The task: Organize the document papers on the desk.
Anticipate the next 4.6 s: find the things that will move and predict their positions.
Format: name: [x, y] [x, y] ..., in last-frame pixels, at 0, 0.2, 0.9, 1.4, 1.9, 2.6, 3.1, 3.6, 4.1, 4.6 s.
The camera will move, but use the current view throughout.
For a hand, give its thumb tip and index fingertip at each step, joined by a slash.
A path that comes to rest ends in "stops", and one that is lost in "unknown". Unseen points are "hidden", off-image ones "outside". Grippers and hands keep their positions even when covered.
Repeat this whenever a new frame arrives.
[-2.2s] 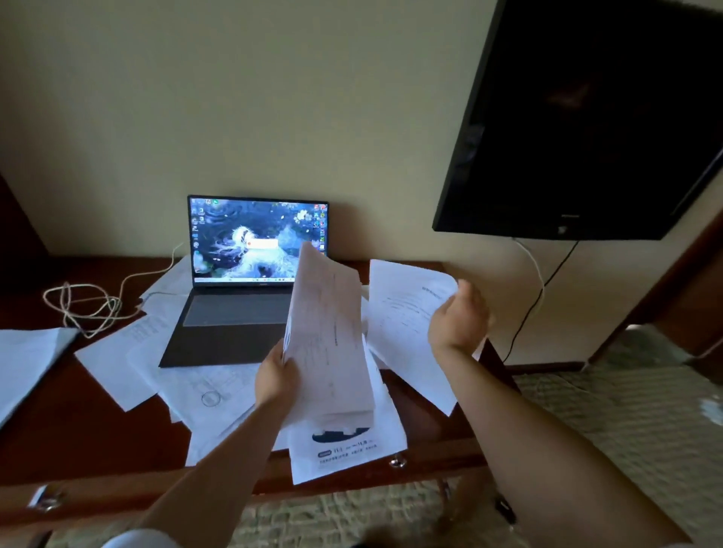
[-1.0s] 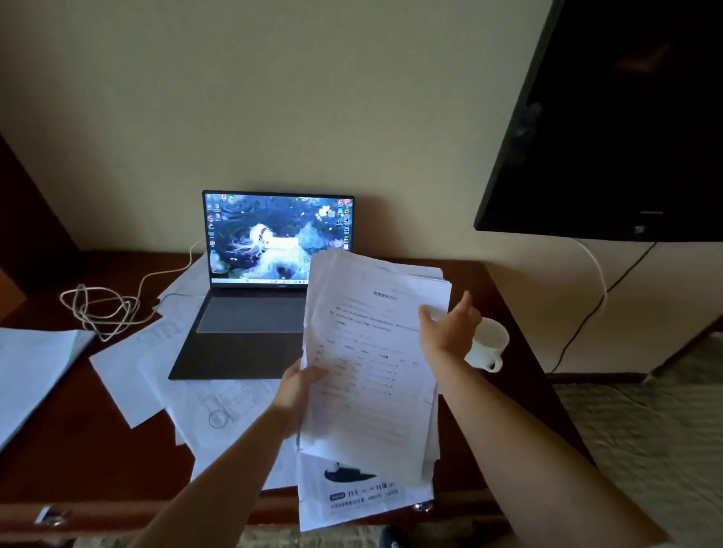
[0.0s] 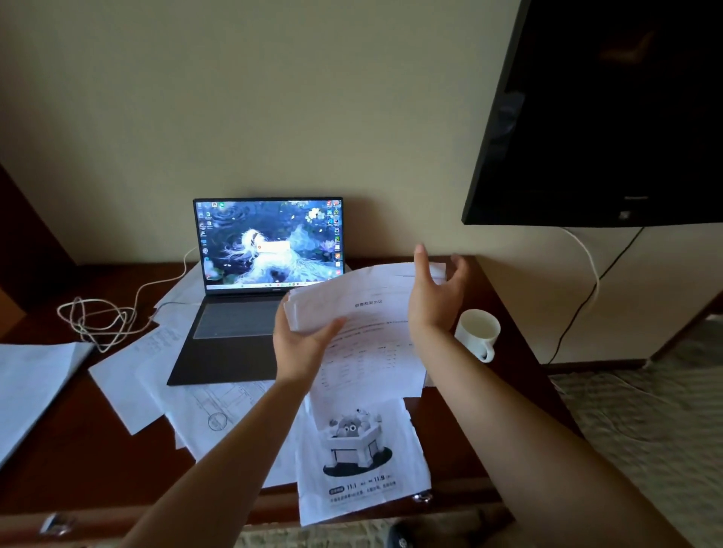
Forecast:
stack of printed documents with title page: [364, 337] [363, 338] [370, 339] [335, 335] [245, 332] [97, 389] [10, 410] outside [10, 419] [18, 426]
left hand: [344, 319]/[306, 296] [343, 312]/[303, 282] [342, 355]/[335, 353] [304, 372]/[302, 369] [221, 349]/[212, 355] outside/[2, 434] outside outside outside outside
right hand: [421, 249]/[450, 253] [424, 256]/[450, 254] [409, 353]/[419, 335] [374, 366]/[384, 344] [293, 327]/[300, 316] [118, 387]/[139, 372] [29, 394]/[44, 383] outside/[8, 410] [3, 417]/[27, 409] [17, 433]/[34, 427]

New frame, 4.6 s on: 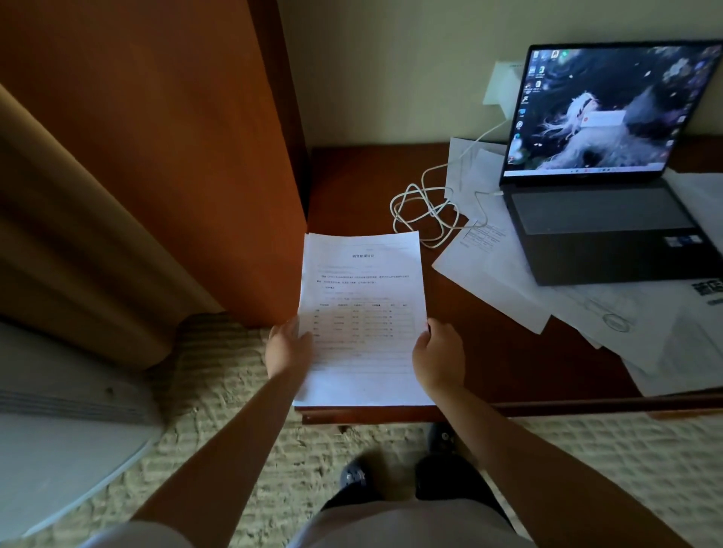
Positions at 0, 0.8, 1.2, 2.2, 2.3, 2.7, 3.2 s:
stack of printed documents with title page: [361, 319] [365, 319] [367, 316] [342, 297] stops
left hand: [306, 341]/[312, 325] [315, 344]/[309, 320] [314, 351]/[315, 322] [472, 392]/[466, 357] [519, 411]/[510, 373] [646, 427]/[640, 395] [713, 353]/outside
right hand: [426, 328]/[423, 322] [412, 339]/[429, 326] [411, 343]/[424, 331] [573, 394]/[589, 359] [611, 415]/[626, 376] outside outside

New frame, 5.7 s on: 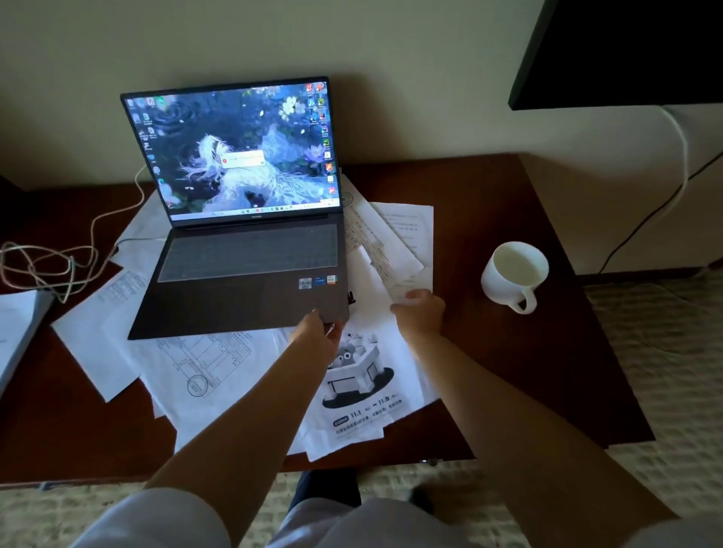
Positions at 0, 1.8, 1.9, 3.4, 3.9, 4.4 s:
flyer with cartoon picture: [359, 356] [389, 384] [396, 387] [421, 353] [402, 394] [413, 390]
sheet with faint text lines: hidden [309, 462] [309, 462] [370, 460] [303, 458] [314, 459]
stamped table form: [375, 240] [384, 245] [387, 248] [403, 160] [398, 235] [404, 242]
sheet with dense paragraphs: [409, 235] [424, 221] [429, 221] hidden [486, 207] [477, 216]
right hand: [394, 308]/[406, 295] [419, 318]/[427, 315] [429, 323]/[437, 318] [459, 287]/[467, 279] [450, 322]/[455, 317] [449, 322]/[447, 308]

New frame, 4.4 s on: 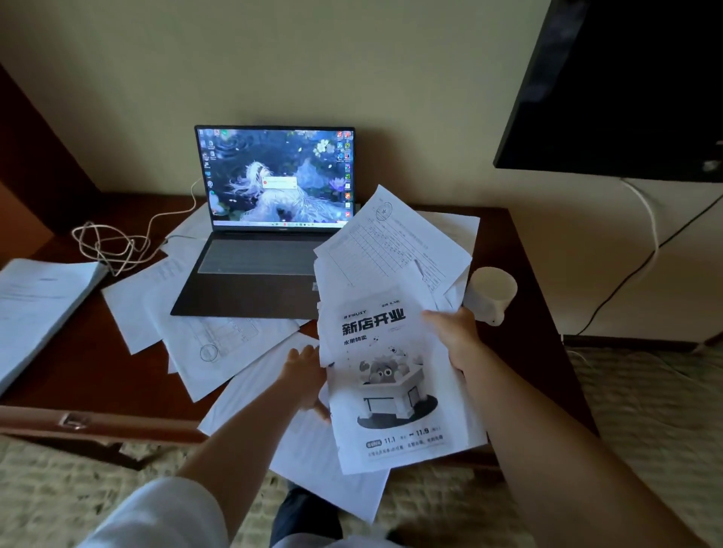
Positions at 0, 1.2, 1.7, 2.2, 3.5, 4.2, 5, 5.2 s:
flyer with cartoon picture: [390, 373] [411, 296] hidden hidden hidden hidden hidden hidden
sheet with faint text lines: [296, 435] [301, 334] [340, 315] [328, 328] [319, 308] [303, 340] hidden hidden
stamped table form: [395, 246] [370, 248] [370, 248] [370, 248] [402, 223] [344, 293] [299, 315] [296, 319]
printed form with small logo: hidden hidden hidden hidden [391, 326] [385, 299] [378, 270] [402, 249]
sheet with dense paragraphs: [455, 235] hidden hidden [411, 260] stops
left hand: [332, 415]/[328, 358] [267, 283]/[265, 289] [295, 297]/[291, 303] [298, 305]/[280, 304] [285, 307]/[279, 301] [264, 306]/[275, 321] [251, 320]/[256, 314] [245, 324]/[252, 319]
right hand: [426, 318]/[426, 308] [434, 328]/[440, 321] [400, 311]/[391, 314] [367, 302]/[371, 294] [442, 265]/[451, 252] [380, 329]/[378, 323] [422, 305]/[423, 300] [431, 302]/[434, 298]

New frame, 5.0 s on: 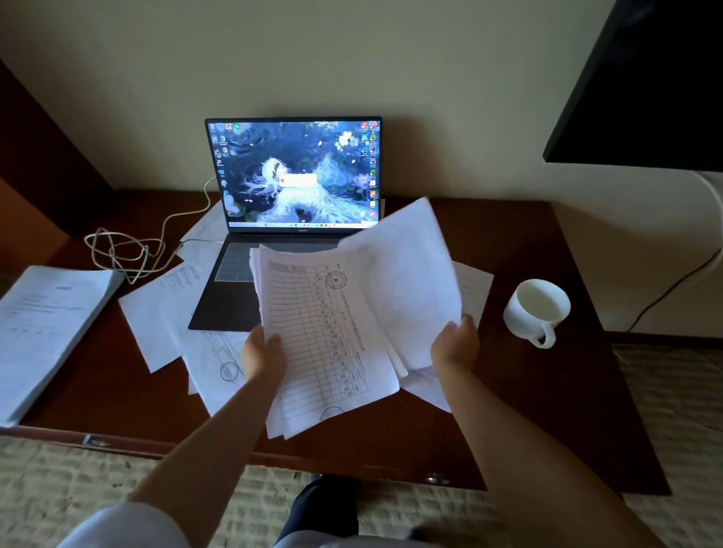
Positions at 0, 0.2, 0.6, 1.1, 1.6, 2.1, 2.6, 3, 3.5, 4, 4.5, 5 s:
stamped table form: [325, 339] [322, 344] [317, 365] hidden hidden hidden hidden hidden hidden hidden hidden hidden
printed form with small logo: [409, 282] [437, 260] [460, 258] [342, 369] [318, 355] hidden hidden hidden hidden hidden hidden hidden
sheet with dense paragraphs: [472, 296] [472, 296] [472, 296] [472, 296] [446, 323] [319, 359] [350, 362] [376, 304] [384, 347] [384, 340] [372, 322] [358, 328]
left hand: [273, 339]/[278, 331] [266, 344]/[274, 337] [260, 355]/[272, 355] [294, 339]/[303, 359] [280, 350]/[276, 351] [275, 333]/[307, 351] [321, 364]/[315, 345] [339, 320]/[326, 297] [342, 322]/[304, 291] [332, 269]/[291, 235] [325, 285]/[301, 272] [329, 341]/[311, 333]
right hand: [458, 323]/[459, 315] [469, 320]/[471, 313] [465, 329]/[471, 323] [392, 374]/[394, 372] [421, 362]/[429, 335] [365, 399]/[347, 391] [391, 336]/[432, 307] [410, 293]/[421, 275] [428, 295]/[454, 260] [449, 218]/[460, 227] [404, 271]/[408, 267] [388, 321]/[390, 307]

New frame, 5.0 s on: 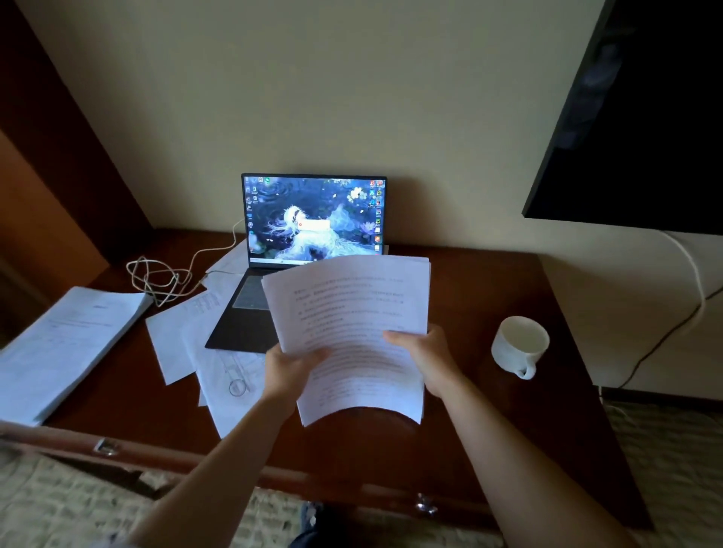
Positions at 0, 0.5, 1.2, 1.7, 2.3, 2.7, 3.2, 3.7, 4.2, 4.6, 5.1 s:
open gray laptop: [299, 254] [299, 254] [299, 254] [299, 254] [299, 254] [299, 254] [299, 254] [299, 254] [250, 248] [259, 250] [258, 258]
sheet with dense paragraphs: [356, 337] [298, 334] [89, 348] [49, 350] [75, 354] [60, 351] stops
invoice sheets with oval stamp: [235, 376] [235, 376] [235, 376] [235, 376] [235, 376] [235, 376] [235, 376] [244, 382] [271, 373] [280, 386] [278, 456]
left hand: [330, 357]/[315, 349] [274, 356]/[262, 352] [5, 377]/[32, 364] outside outside/[0, 350] outside/[5, 344] [95, 378]/[120, 363] [215, 381]/[225, 371] [267, 352]/[271, 350] [282, 351]/[281, 347] [280, 348]/[277, 341]
right hand: [383, 339]/[385, 327] [324, 363]/[329, 352] [109, 353]/[111, 344] [76, 351]/[79, 350] [102, 353]/[110, 358] [87, 351]/[91, 358] [150, 372]/[149, 377] [278, 368]/[311, 372] [290, 365]/[299, 370] [297, 381]/[308, 383] [347, 417]/[351, 420]

